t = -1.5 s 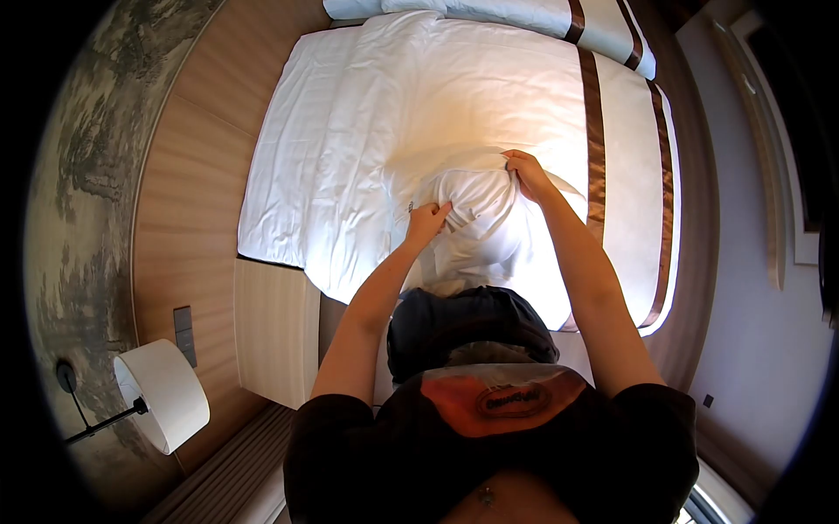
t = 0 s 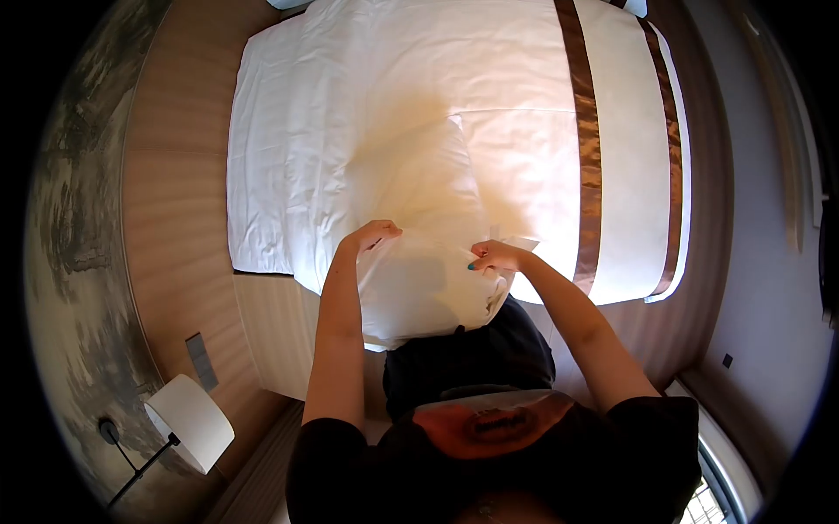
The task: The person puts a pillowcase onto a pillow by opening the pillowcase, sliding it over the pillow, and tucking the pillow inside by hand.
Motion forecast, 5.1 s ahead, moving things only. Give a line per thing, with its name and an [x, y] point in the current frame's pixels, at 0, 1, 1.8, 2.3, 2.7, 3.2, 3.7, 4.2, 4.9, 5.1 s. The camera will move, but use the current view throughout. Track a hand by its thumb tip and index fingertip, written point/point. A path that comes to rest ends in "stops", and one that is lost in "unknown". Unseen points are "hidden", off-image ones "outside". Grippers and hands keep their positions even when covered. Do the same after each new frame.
white pillow: [422, 216] [424, 211] [404, 221] [383, 221] [373, 218] [391, 222] [391, 219] [396, 216] [399, 213] [403, 208]
white pillowcase: [430, 286] [439, 290] [414, 295] [394, 288] [381, 289] [382, 300] [398, 294] [409, 286] [416, 283] [414, 270]
left hand: [401, 231]/[397, 235] [456, 246]/[458, 252] [366, 299]/[370, 286] [363, 271]/[371, 260] [341, 299]/[355, 282] [335, 309]/[353, 290] [348, 284]/[354, 276] [354, 238]/[355, 234] [375, 281]/[378, 257] [375, 255]/[378, 239]
right hand: [473, 269]/[476, 264] [470, 225]/[471, 219] [401, 261]/[402, 247] [378, 242]/[379, 234] [354, 243]/[358, 242] [351, 286]/[357, 284] [360, 276]/[364, 277] [355, 254]/[364, 256] [426, 250]/[432, 236] [421, 227]/[433, 222]

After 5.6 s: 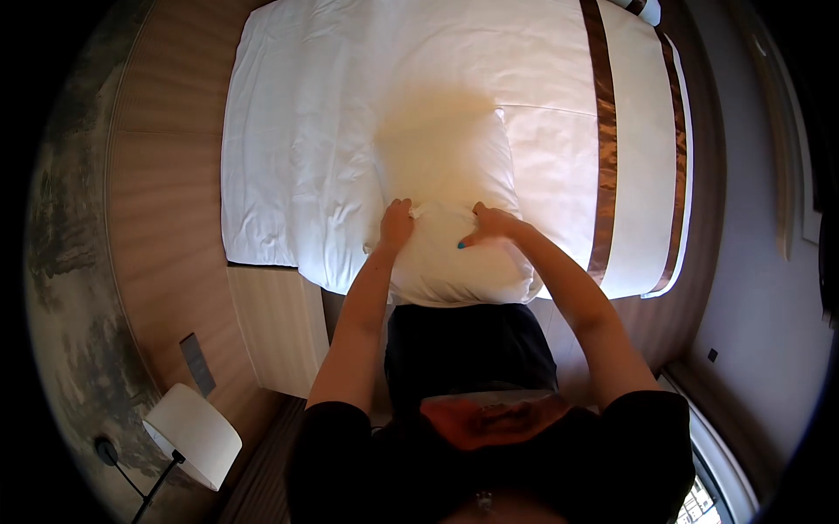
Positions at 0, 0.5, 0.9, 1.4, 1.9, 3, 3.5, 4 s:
white pillow: [450, 199] [453, 205] [463, 206] [468, 203] [477, 214] [480, 205] [486, 197] [485, 210]
white pillowcase: [459, 258] [472, 280] [477, 286] [473, 274] [481, 279] [487, 288] [501, 286] [491, 277]
left hand: [406, 213]/[408, 208] [467, 264]/[463, 241] [474, 249]/[470, 231] [477, 240]/[462, 222] [459, 233]/[447, 239] [507, 241]/[503, 245] [522, 241]/[521, 251] [477, 233]/[463, 238]
right hand: [465, 245]/[478, 217] [479, 232]/[479, 216] [505, 279]/[506, 251] [484, 221]/[487, 211] [533, 251]/[536, 244] [518, 235]/[523, 242] [518, 213]/[524, 216] [545, 225]/[542, 226]

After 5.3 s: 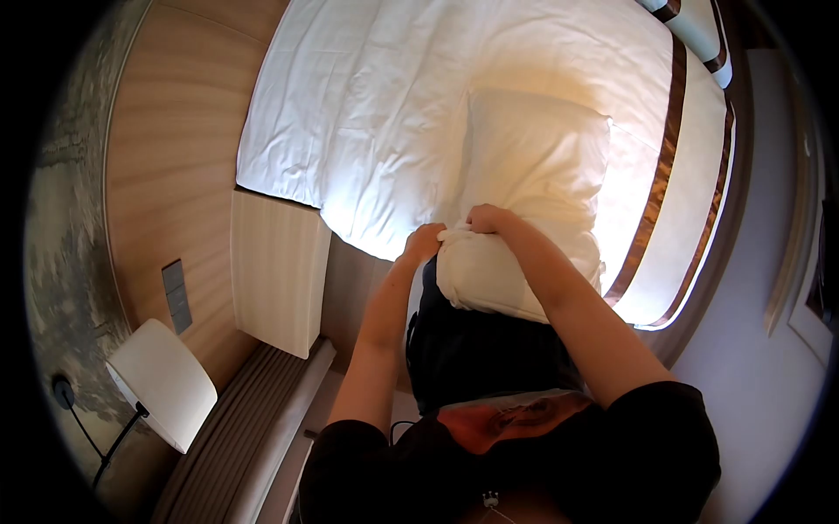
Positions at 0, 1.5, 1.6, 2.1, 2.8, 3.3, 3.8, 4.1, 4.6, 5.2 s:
white pillow: [527, 194] [555, 207] [554, 204] [570, 205] [550, 195] [568, 184] [573, 197] [573, 190] [571, 196] [553, 195]
white pillowcase: [502, 271] [544, 268] [544, 265] [556, 269] [532, 253] [546, 263] [545, 268] [538, 264] [538, 257] [529, 255]
left hand: [443, 239]/[444, 236] [503, 192]/[500, 178] [531, 209]/[525, 201] [541, 226]/[526, 212] [504, 185]/[498, 184] [586, 214]/[584, 201] [567, 220]/[572, 207] [561, 225]/[557, 225] [586, 226]/[580, 231] [507, 207]/[496, 198]
right hand: [471, 231]/[471, 225] [579, 225]/[579, 224] [589, 230]/[587, 221] [598, 235]/[609, 228] [590, 240]/[583, 243] [587, 236]/[576, 221] [582, 250]/[579, 246] [581, 226]/[583, 222] [585, 223]/[585, 221] [599, 240]/[599, 238]

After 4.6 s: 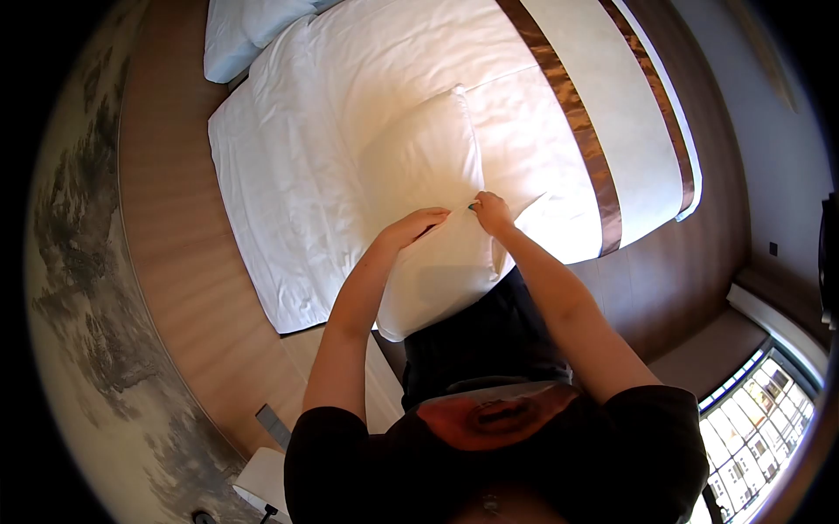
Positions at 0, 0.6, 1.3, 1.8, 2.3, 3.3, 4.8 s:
white pillow: [433, 203] [438, 206] [417, 200] [408, 212] [417, 216] [388, 227] [390, 225]
white pillowcase: [443, 269] [456, 265] [429, 257] [424, 278] [434, 288] [408, 279] [399, 271]
left hand: [450, 219]/[458, 222] [405, 247]/[399, 245] [382, 232]/[375, 233] [388, 282]/[389, 269] [375, 291]/[380, 285] [345, 223]/[346, 222] [373, 227]/[368, 226]
right hand: [475, 205]/[477, 202] [514, 202]/[515, 198] [430, 194]/[435, 195] [397, 247]/[405, 236] [395, 277]/[398, 262] [375, 252]/[377, 255] [407, 247]/[413, 228]

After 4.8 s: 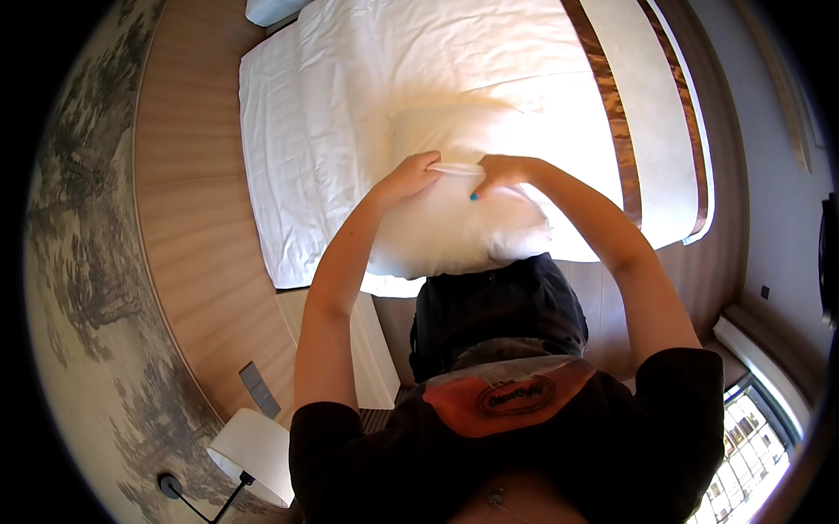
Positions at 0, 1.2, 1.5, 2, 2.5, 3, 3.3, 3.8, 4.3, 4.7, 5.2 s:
white pillow: [459, 177] [460, 192] [463, 188] [476, 184] [489, 179] [500, 148] [503, 135] [488, 164] [468, 181] [475, 160] [487, 149]
white pillowcase: [459, 225] [471, 248] [473, 248] [500, 254] [496, 247] [496, 217] [512, 213] [509, 254] [504, 237] [514, 228] [524, 225]
left hand: [439, 175]/[434, 173] [467, 219]/[457, 222] [457, 180]/[459, 194] [534, 212]/[529, 216] [525, 205]/[520, 209] [483, 143]/[489, 138] [465, 144]/[470, 134] [490, 212]/[492, 202] [485, 203]/[497, 211] [473, 227]/[467, 216] [484, 244]/[470, 214]
right hand: [477, 200]/[479, 185] [497, 198]/[509, 196] [533, 220]/[530, 221] [537, 214]/[533, 215] [531, 205]/[523, 209] [534, 175]/[530, 168] [527, 173]/[524, 157] [506, 224]/[500, 217] [484, 179]/[483, 174] [524, 170]/[527, 161] [524, 213]/[510, 187]

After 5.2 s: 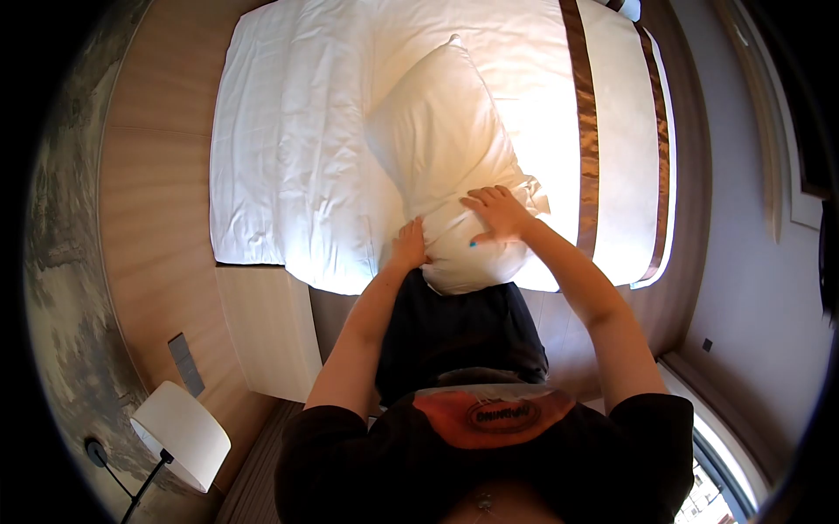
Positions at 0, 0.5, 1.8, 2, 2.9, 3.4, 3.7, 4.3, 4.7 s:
white pillow: [454, 160] [460, 172] [443, 186] [445, 177] [448, 179] [447, 183] [446, 187] [433, 181] [430, 180]
white pillowcase: [475, 242] [481, 246] [448, 254] [446, 245] [462, 246] [455, 261] [461, 262] [441, 247] [432, 250]
left hand: [430, 254]/[422, 221] [433, 221]/[435, 218] [430, 222]/[432, 203] [439, 210]/[440, 197] [427, 244]/[430, 231] [404, 273]/[409, 260] [399, 273]/[399, 265] [388, 190]/[392, 191] [367, 219]/[368, 217]
right hand: [477, 231]/[468, 202] [494, 205]/[492, 200] [460, 219]/[461, 210] [468, 198]/[467, 191] [482, 197]/[484, 190] [423, 227]/[422, 217] [407, 248]/[408, 239] [413, 214]/[407, 222] [403, 201]/[402, 202]

